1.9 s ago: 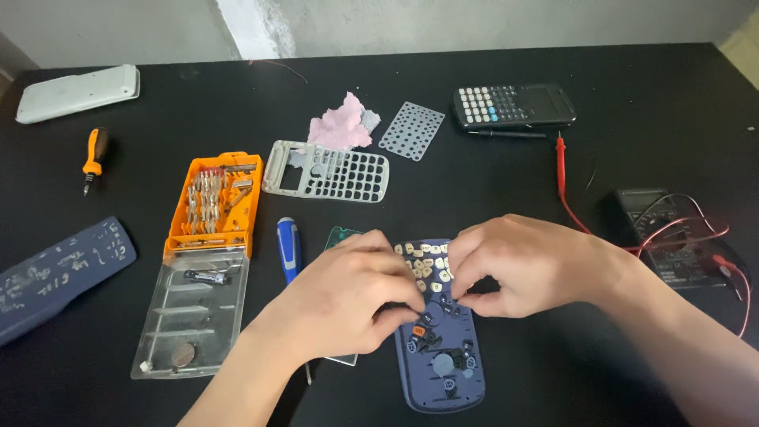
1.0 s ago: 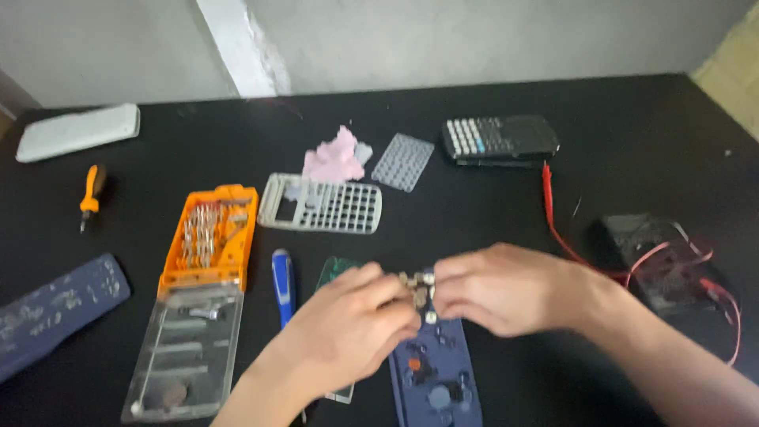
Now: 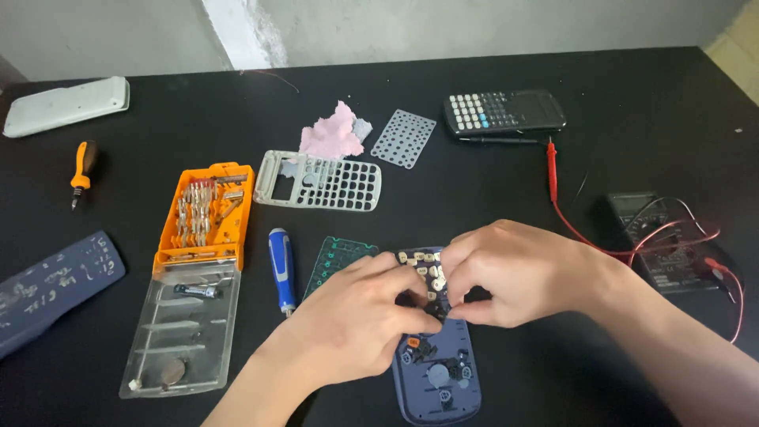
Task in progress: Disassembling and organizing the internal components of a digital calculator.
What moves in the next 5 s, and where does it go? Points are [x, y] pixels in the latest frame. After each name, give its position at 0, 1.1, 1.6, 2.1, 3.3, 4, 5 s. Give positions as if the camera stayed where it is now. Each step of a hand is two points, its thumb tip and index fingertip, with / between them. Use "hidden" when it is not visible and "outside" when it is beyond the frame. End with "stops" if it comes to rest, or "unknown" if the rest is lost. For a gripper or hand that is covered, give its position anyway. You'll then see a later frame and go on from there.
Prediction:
blue calculator back casing: [433, 337] [431, 315] [431, 305] [426, 314] [433, 314] stops
left hand: [401, 330]/[430, 330] [420, 385]/[444, 372] [421, 334]/[425, 315] [427, 337]/[430, 337] [375, 285]/[388, 275] [410, 285]/[410, 268] [394, 302]/[404, 300]
right hand: [465, 313]/[464, 312] [474, 334]/[469, 332] [469, 294]/[464, 297] [465, 329]/[462, 302] [452, 310]/[450, 291] [428, 284]/[437, 274] [462, 314]/[454, 311]

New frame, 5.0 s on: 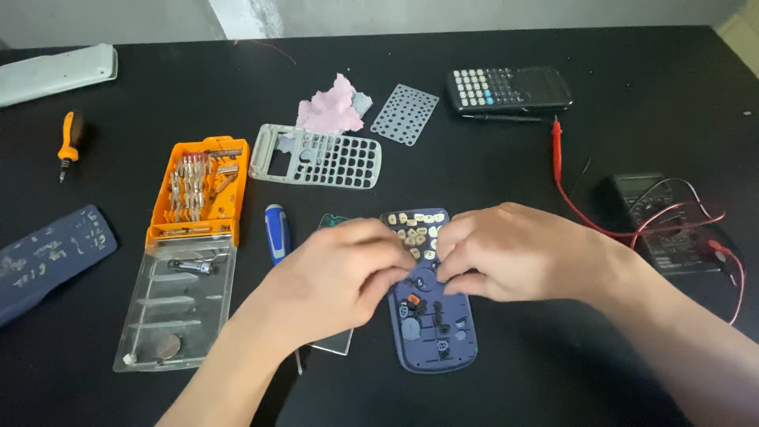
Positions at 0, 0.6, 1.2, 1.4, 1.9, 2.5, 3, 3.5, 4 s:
left hand: [393, 277]/[404, 275] [366, 265]/[390, 250] [377, 281]/[389, 278] [365, 284]/[395, 267] [377, 286]/[401, 268] [399, 272]/[406, 253] [397, 271]/[401, 258] [398, 271]/[398, 263] [414, 265]/[405, 253]
right hand: [461, 291]/[454, 288] [461, 268]/[449, 255] [457, 266]/[428, 255] [448, 269]/[426, 257] [458, 257]/[429, 253] [449, 258]/[426, 252] [442, 259]/[428, 257] [442, 261]/[427, 259] [455, 244]/[434, 239]

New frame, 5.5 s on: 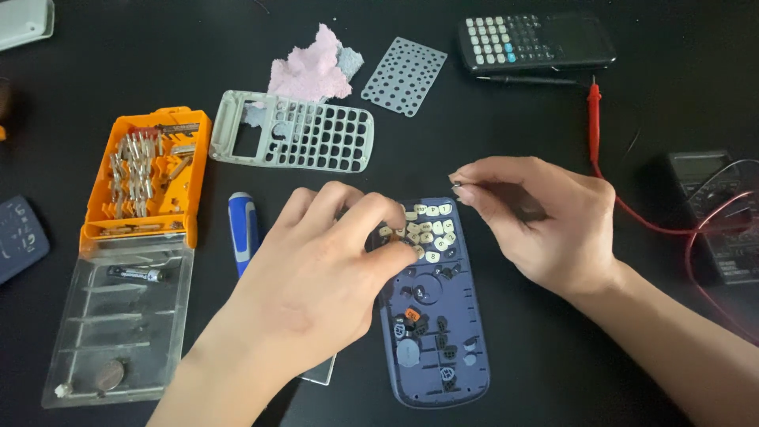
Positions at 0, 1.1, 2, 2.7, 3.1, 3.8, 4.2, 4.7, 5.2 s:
left hand: [372, 272]/[396, 266] [330, 262]/[362, 257] [335, 262]/[361, 255] [335, 263]/[380, 253] [338, 260]/[376, 251] [382, 295]/[411, 288] [343, 263]/[382, 250] [405, 297]/[419, 256] [376, 264]/[384, 266]
right hand: [466, 192]/[473, 170] [428, 274]/[415, 247] [409, 269]/[377, 259] [425, 260]/[399, 256] [480, 259]/[460, 249] [461, 283]/[458, 273] [455, 291]/[454, 282] [440, 270]/[439, 260] [469, 243]/[474, 226]

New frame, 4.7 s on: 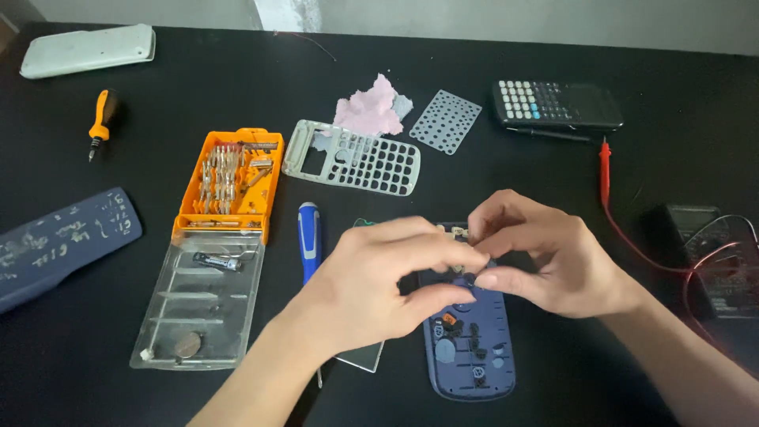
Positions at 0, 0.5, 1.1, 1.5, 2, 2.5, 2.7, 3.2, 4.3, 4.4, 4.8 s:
left hand: [459, 298]/[479, 262] [424, 274]/[429, 278] [427, 275]/[433, 269] [411, 282]/[427, 281] [411, 277]/[433, 263] [400, 240]/[413, 232] [395, 243]/[412, 238] [401, 245]/[415, 240] [395, 275]/[414, 268] [390, 270]/[412, 262] [391, 253]/[412, 251]
right hand: [481, 283]/[479, 275] [502, 266]/[507, 252] [487, 296]/[479, 282] [483, 291]/[479, 284] [481, 291]/[476, 284] [473, 289]/[468, 281] [473, 285]/[464, 278] [449, 275]/[445, 271] [455, 249]/[457, 246] [458, 246]/[460, 247] [466, 245]/[458, 242]

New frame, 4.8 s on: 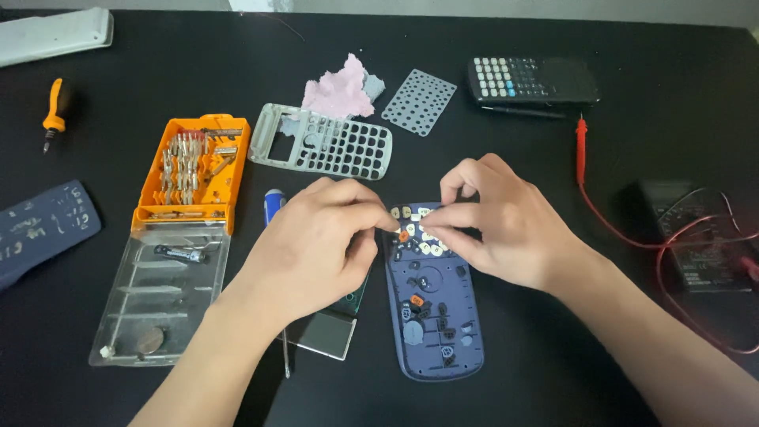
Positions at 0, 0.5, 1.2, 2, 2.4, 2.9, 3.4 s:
small black calculator key: hidden [461, 271] [479, 250] [496, 232] [512, 243] [447, 255] [448, 255]
left hand: [362, 239]/[385, 236] [369, 237]/[396, 222] [439, 291]/[447, 263] [432, 266]/[438, 263] [441, 243]/[443, 238] [391, 257]/[396, 253] [395, 256]/[399, 257]
right hand: [442, 228]/[433, 225] [480, 277]/[479, 266] [492, 260]/[495, 251] [509, 239]/[496, 199] [519, 248]/[512, 216] [458, 264]/[458, 255] [460, 263]/[462, 263]

